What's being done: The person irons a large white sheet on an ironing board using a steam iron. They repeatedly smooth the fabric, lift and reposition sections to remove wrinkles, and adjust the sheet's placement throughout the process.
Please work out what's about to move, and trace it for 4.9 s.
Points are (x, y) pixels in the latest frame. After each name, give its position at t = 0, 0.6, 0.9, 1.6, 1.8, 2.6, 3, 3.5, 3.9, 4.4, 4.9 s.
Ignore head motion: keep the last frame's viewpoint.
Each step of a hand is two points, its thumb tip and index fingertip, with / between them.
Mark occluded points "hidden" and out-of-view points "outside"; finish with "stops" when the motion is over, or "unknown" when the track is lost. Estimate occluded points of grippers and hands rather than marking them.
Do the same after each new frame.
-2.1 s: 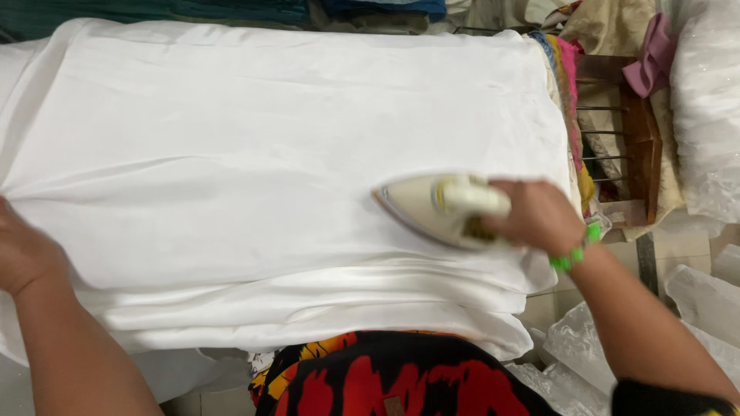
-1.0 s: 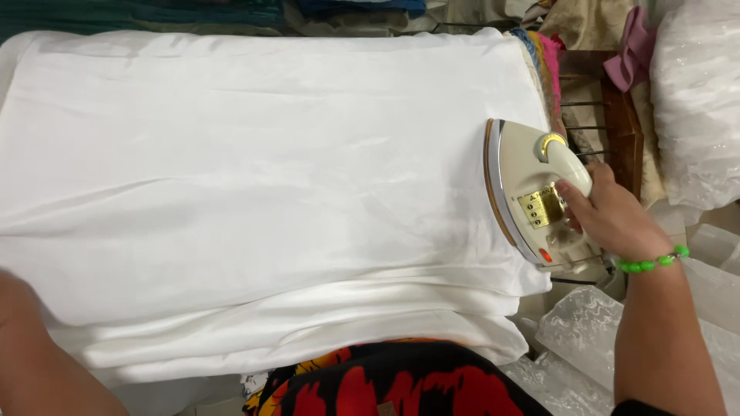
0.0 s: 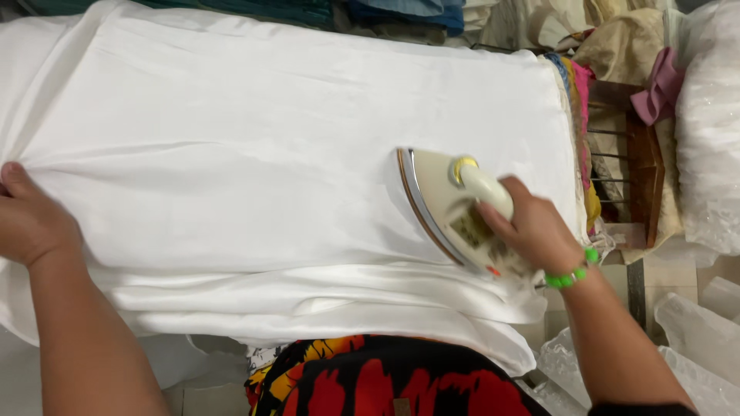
cream electric iron: (460, 214) (405, 175) (381, 224) (269, 57) (214, 59) (313, 75) (487, 140) (275, 183) (261, 184) (533, 178) (456, 199)
large white sheet: (272, 179) (261, 176) (259, 169) (252, 182) (255, 185) (248, 185) (250, 193) (241, 212) (237, 205) (246, 189) (258, 185)
left hand: (5, 162)/(17, 184) (14, 167)/(11, 181) (15, 168)/(9, 180) (13, 171)/(15, 187) (11, 170)/(15, 188) (17, 174)/(16, 189) (8, 172)/(7, 188) (3, 173)/(6, 190) (8, 177)/(8, 193) (9, 181)/(6, 192) (2, 181)/(6, 192)
right hand: (481, 214)/(493, 200) (437, 180)/(428, 161) (426, 232)/(403, 204) (296, 41)/(281, 21) (239, 41)/(217, 20) (338, 64)/(329, 41) (518, 140)/(517, 127) (300, 181)/(287, 155) (291, 184)/(276, 161) (562, 190)/(564, 173) (500, 209)/(492, 195)

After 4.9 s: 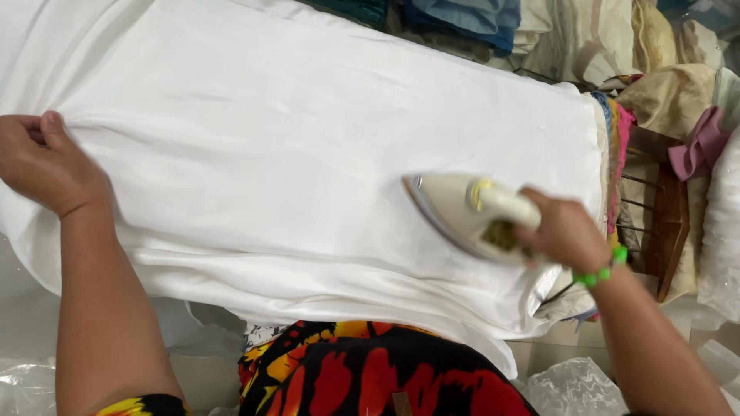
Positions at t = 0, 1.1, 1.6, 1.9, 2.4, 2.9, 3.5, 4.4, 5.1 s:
cream electric iron: (476, 217) (405, 149) (372, 62) (250, 77) (215, 117) (207, 124) (256, 63) (392, 241) (447, 205)
large white sheet: (283, 168) (271, 180) (260, 174) (269, 187) (273, 189) (278, 192) (277, 184) (279, 174) (277, 173)
left hand: (43, 121)/(45, 131) (40, 116)/(46, 137) (26, 112)/(39, 132) (34, 119)/(35, 134) (35, 118)/(40, 135) (36, 119)/(42, 137) (41, 118)/(46, 136) (44, 115)/(43, 131) (40, 120)/(42, 136)
right hand: (520, 235)/(513, 220) (451, 154)/(441, 135) (407, 51)/(405, 30) (289, 64)/(271, 41) (258, 106)/(242, 93) (253, 121)/(233, 105) (289, 51)/(272, 28) (438, 265)/(417, 231) (494, 232)/(478, 204)

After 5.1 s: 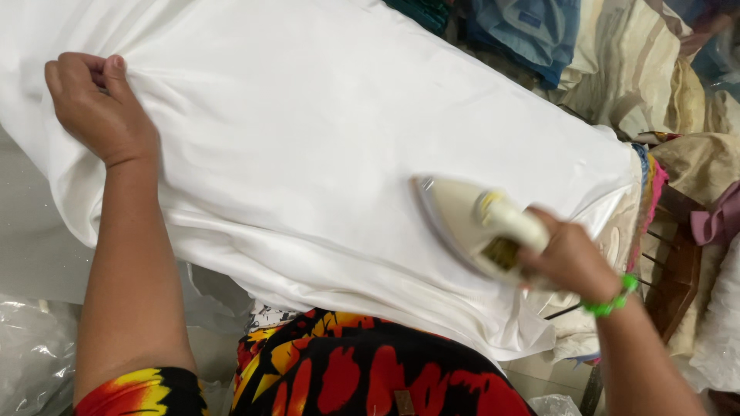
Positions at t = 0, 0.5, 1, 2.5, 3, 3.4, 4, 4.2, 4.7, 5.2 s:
cream electric iron: (483, 228) (438, 117) (390, 239) (510, 113) (490, 279) (595, 209) (541, 302) (540, 278) (525, 192) (526, 223)
large white sheet: (318, 162) (316, 163) (312, 152) (378, 163) (378, 163) (400, 171) (403, 175) (409, 176) (400, 174) (398, 170)
left hand: (108, 64)/(107, 80) (108, 61)/(108, 76) (114, 61)/(111, 75) (278, 195)/(272, 192) (352, 181)/(353, 147) (425, 217)/(425, 171) (428, 195)/(425, 152) (426, 187)/(420, 139) stops
right hand: (528, 264)/(515, 233) (478, 126)/(474, 101) (417, 282)/(408, 239) (539, 120)/(539, 104) (512, 325)/(489, 281) (617, 227)/(624, 200) (568, 350)/(544, 308) (563, 318)/(548, 275) (552, 215)/(546, 177) (554, 246)/(548, 212)

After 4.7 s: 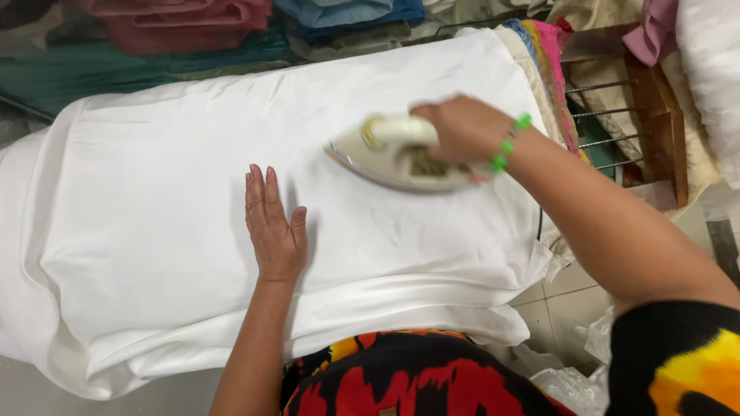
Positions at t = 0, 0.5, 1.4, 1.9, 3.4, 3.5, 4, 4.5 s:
cream electric iron: (399, 154) (428, 175) (490, 190) (483, 128) (527, 135) (449, 167) (175, 249) (68, 272)
large white sheet: (289, 208) (285, 206) (305, 197) (313, 201) (271, 226) (266, 236) (270, 258) (247, 259)
left hand: (303, 215)/(270, 176) (300, 215)/(268, 176) (312, 215)/(287, 177) (317, 211)/(298, 177) (394, 309)/(373, 249) (344, 346)/(317, 295) (301, 343)/(307, 338) (180, 337)/(192, 338)
right hand: (432, 158)/(411, 127) (461, 181)/(443, 151) (535, 212)/(514, 177) (500, 133)/(495, 112) (593, 139)/(584, 85) (507, 172)/(489, 134) (197, 243)/(184, 221) (72, 273)/(56, 240)

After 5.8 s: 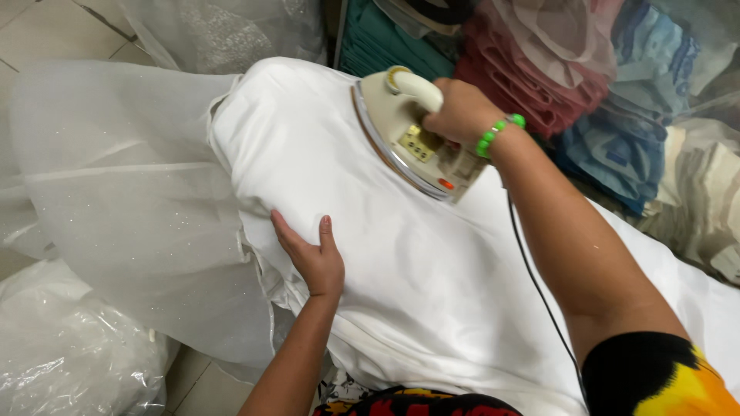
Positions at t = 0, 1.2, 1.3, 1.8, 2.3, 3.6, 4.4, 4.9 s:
cream electric iron: (410, 133) (518, 189) (509, 202) (334, 179) (377, 107) (430, 232) (578, 238) (490, 326)
large white sheet: (434, 254) (446, 259) (442, 253) (435, 261) (436, 253) (453, 292) (452, 273) (456, 261)
left hand: (327, 226)/(277, 219) (339, 241)/(298, 240) (347, 261)/(321, 266) (331, 272)/(330, 287) (325, 284)/(324, 289) (331, 298)/(329, 302) (326, 300)/(326, 306) (343, 300)/(341, 309)
right hand: (424, 140)/(429, 117) (540, 194)/(546, 182) (529, 207)/(536, 189) (354, 179)/(352, 153) (394, 94)/(394, 81) (450, 243)/(444, 204) (596, 251)/(606, 224) (526, 363)/(509, 320)

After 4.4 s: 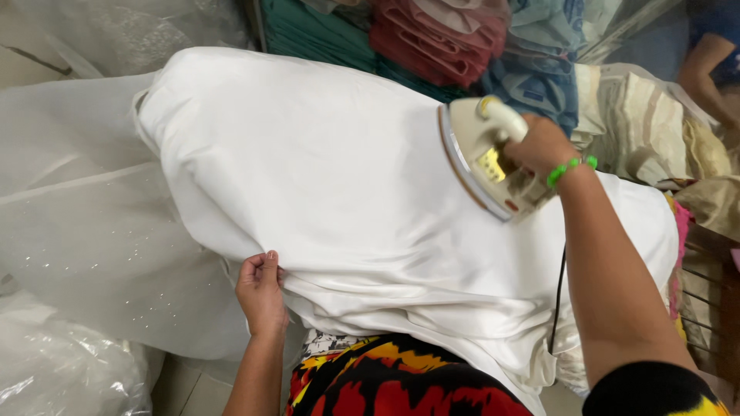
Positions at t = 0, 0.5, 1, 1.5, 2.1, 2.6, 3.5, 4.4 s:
cream electric iron: (488, 158) (422, 249) (408, 156) (428, 199) (522, 263) (434, 178) (189, 128) (323, 224)
large white sheet: (387, 214) (393, 206) (387, 217) (388, 227) (395, 215) (389, 215) (366, 186) (399, 205)
left hand: (273, 259)/(274, 264) (292, 259)/(292, 268) (281, 264)/(281, 274) (275, 262)/(276, 274) (302, 258)/(296, 254) (305, 271)/(305, 275) (313, 275)/(312, 290) (306, 277)/(308, 290)
right hand: (503, 165)/(510, 141) (457, 273)/(439, 241) (423, 157)/(415, 144) (448, 209)/(437, 189) (548, 276)/(531, 257) (458, 178)/(451, 164) (192, 126)/(185, 110) (355, 232)/(340, 212)

